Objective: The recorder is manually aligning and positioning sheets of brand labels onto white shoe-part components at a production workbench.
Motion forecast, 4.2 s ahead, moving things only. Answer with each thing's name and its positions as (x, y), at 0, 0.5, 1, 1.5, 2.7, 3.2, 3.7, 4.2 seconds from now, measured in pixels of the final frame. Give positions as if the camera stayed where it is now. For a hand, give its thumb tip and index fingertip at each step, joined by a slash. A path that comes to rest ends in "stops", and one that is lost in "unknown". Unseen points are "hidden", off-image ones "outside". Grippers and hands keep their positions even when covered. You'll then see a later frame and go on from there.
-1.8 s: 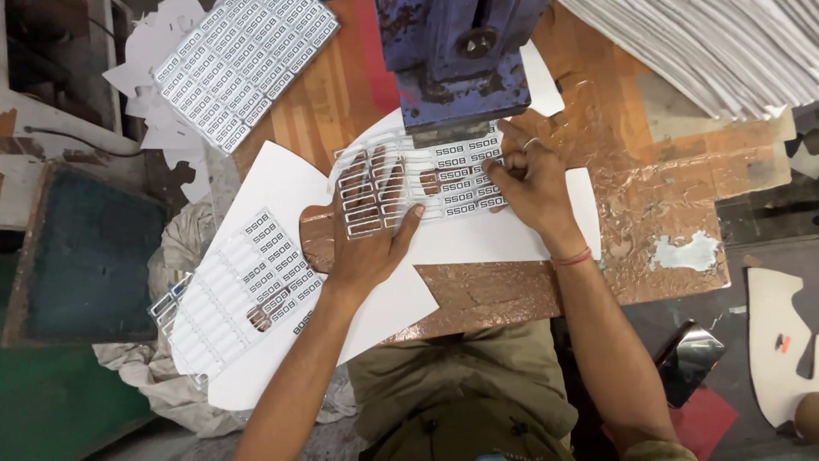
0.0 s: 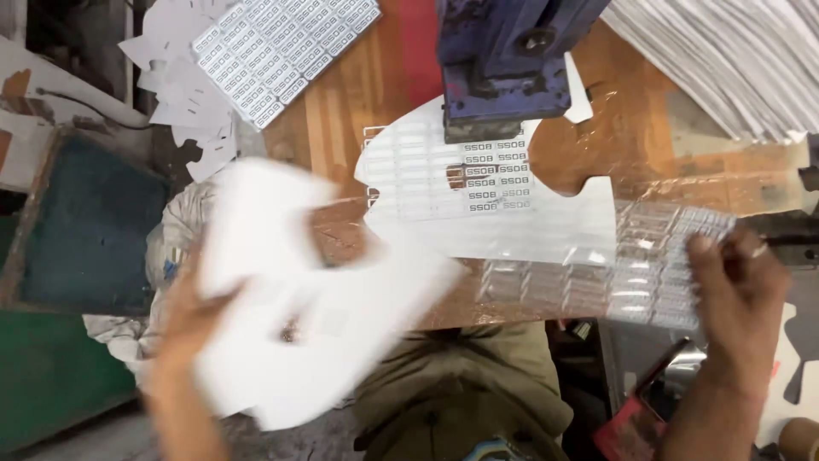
white shoe upper panel: (307, 301) (39, 132) hidden hidden hidden hidden hidden hidden
white shoe upper panel: (476, 186) (476, 186) (352, 247) (321, 274) stops
white shoe upper panel: hidden hidden hidden (510, 207) (490, 191) (482, 186) stops
clear BOSS label sheet: (608, 266) (649, 262) (708, 256) (708, 256) (683, 271) (480, 199) (441, 157) (443, 135)
clear BOSS label sheet: (448, 173) (448, 173) (319, 253) (275, 294) stops
left hand: (242, 271)/(210, 230) (414, 178)/(380, 123) (323, 263)/(284, 224) (344, 169)/(387, 152) (461, 163)/(423, 117) (454, 208)/(448, 156) (447, 194)/(423, 150) (444, 168)/(424, 146)

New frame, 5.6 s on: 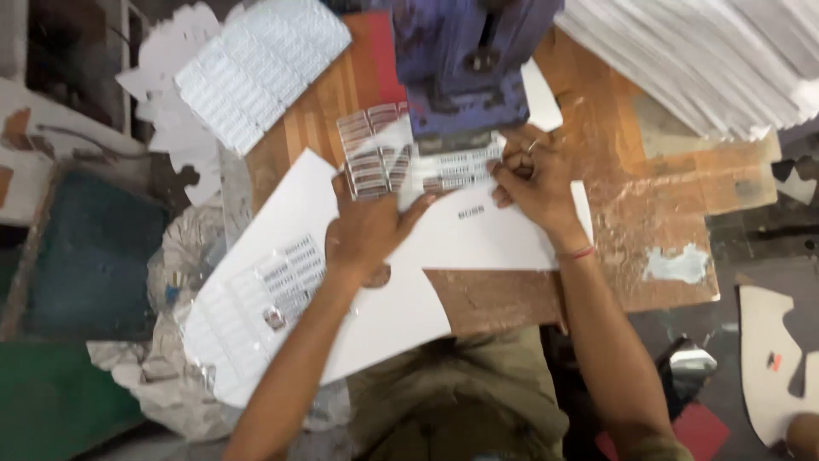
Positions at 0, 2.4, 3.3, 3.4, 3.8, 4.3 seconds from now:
white shoe upper panel: (463, 195) (420, 178) (318, 282) stops
white shoe upper panel: hidden hidden (489, 246) (492, 242) (483, 171) (479, 179)
clear BOSS label sheet: (420, 154) (371, 137) (261, 280) stops
clear BOSS label sheet: (256, 314) (256, 314) (256, 314) (256, 314) (256, 314) (673, 253)
left hand: (423, 195)/(397, 155) (403, 183)/(370, 137) (443, 248)/(402, 176) (449, 242)/(400, 173) (441, 164)/(392, 113) (441, 212)/(419, 166)

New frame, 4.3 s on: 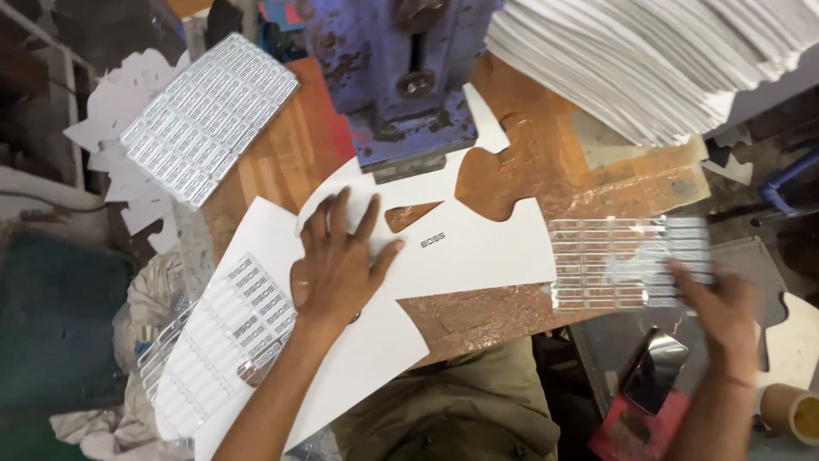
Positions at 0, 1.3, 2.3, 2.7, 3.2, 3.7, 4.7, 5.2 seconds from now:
white shoe upper panel: (282, 339) (282, 339) (282, 339) (282, 339) (259, 391) (404, 316) outside hidden
white shoe upper panel: (429, 215) (405, 228) (416, 228) (419, 232) (410, 228) (410, 228) (410, 228) (348, 281)
clear BOSS label sheet: (218, 343) (218, 343) (218, 343) (218, 343) (190, 416) (356, 330) (515, 291) (630, 262)
clear BOSS label sheet: (630, 262) (373, 211) (375, 213) (380, 214) (354, 209) (354, 209) (354, 209) (308, 289)
left hand: (400, 247)/(375, 203) (375, 237)/(355, 200) (377, 237)/(356, 201) (385, 249)/(362, 228) (194, 393)/(164, 327) (369, 266)/(363, 271) (285, 247)/(230, 214) (313, 313)/(264, 283)
right hand: (674, 268)/(695, 270) (444, 202)/(452, 163) (446, 203)/(452, 164) (450, 205)/(455, 166) (495, 321)/(491, 303) (397, 270)/(400, 261) unknown

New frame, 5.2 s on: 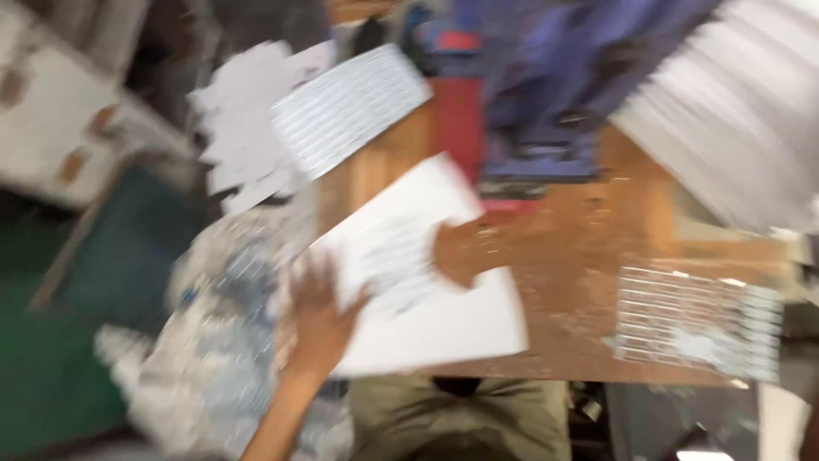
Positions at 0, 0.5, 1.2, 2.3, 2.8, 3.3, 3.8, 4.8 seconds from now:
white shoe upper panel: (403, 282) (333, 327) stops
white shoe upper panel: hidden hidden (511, 258) (494, 238) (489, 235) (486, 238) (487, 235) (496, 233)
clear BOSS label sheet: (697, 323) (697, 323) (697, 323) (638, 319) (451, 229) (449, 195) (451, 193) (446, 187)
clear BOSS label sheet: (365, 282) (280, 335) stops
left hand: (357, 308)/(322, 269) (401, 281)/(381, 223) (466, 254)/(437, 188) (461, 272)/(458, 225) (462, 267)/(455, 220) (460, 265)/(441, 214) (460, 267)/(442, 220) (417, 269)/(418, 222)

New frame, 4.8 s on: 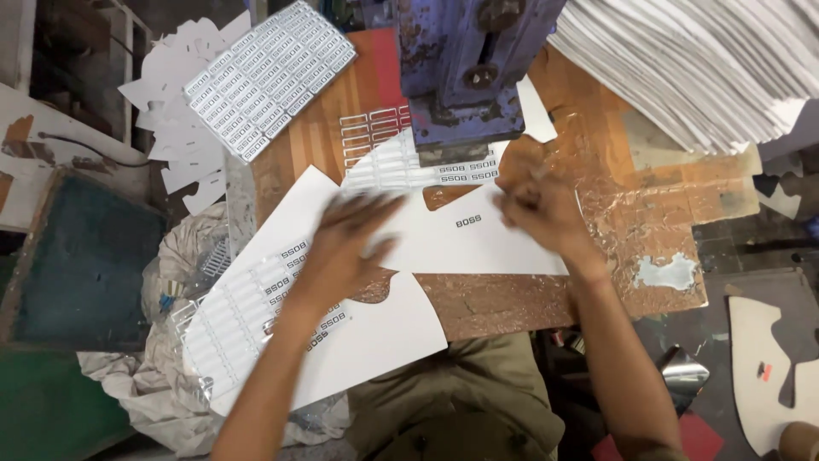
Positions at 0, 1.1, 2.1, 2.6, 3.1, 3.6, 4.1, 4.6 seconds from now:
white shoe upper panel: (307, 301) (433, 282) hidden hidden hidden hidden hidden hidden
white shoe upper panel: (461, 199) (461, 199) (474, 196) (325, 322) (333, 301) stops
white shoe upper panel: hidden hidden outside outside (460, 285) (408, 285) (422, 309) (469, 250)
clear BOSS label sheet: (420, 151) (420, 151) (396, 148) (272, 297) (257, 293) stops
clear BOSS label sheet: (256, 320) (350, 381) (659, 268) stops
left hand: (391, 240)/(386, 191) (406, 242)/(409, 239) (432, 191)/(405, 143) (287, 332)/(259, 301) (358, 225)/(385, 205) (364, 270)/(349, 212) (369, 302)/(345, 244) (444, 243)/(413, 165)
right hand: (501, 198)/(506, 166) (441, 383)/(439, 383) (787, 201)/outside outside (510, 365)/(485, 330) (409, 287)/(401, 243) outside (523, 255)/(537, 200)

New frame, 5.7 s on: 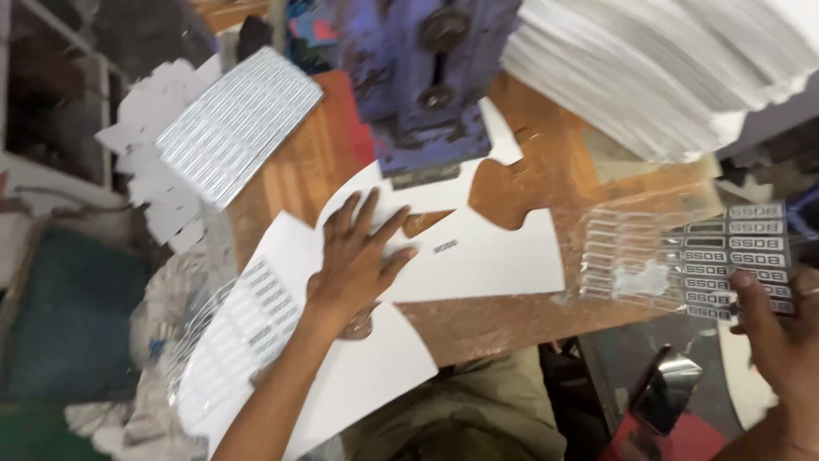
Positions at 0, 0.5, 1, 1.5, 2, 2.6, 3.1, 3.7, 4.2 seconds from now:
white shoe upper panel: (294, 348) (294, 348) (294, 348) (294, 348) (294, 348) (294, 348) (262, 388) (350, 310) (352, 313)
clear BOSS label sheet: (237, 330) (237, 330) (237, 330) (237, 330) (237, 330) (237, 330) (197, 387) (349, 317) (341, 336)
clear BOSS label sheet: (685, 262) (397, 243) (388, 188) (384, 196) (387, 197) (390, 199) (367, 199) stops
left hand: (411, 250)/(403, 209) (407, 252)/(404, 205) (406, 252)/(380, 202) (401, 249)/(381, 214) (402, 249)/(382, 215) (403, 248)/(382, 213) (213, 362)/(190, 305) (375, 265)/(366, 243) (360, 258)/(348, 298)
right hand: (737, 282)/(743, 291) (473, 241)/(467, 213) (463, 200)/(463, 169) (460, 207)/(459, 164) (461, 208)/(456, 163) (463, 205)/(460, 163) (524, 307)/(521, 289) (406, 265)/(403, 239) (392, 316)/(391, 308)

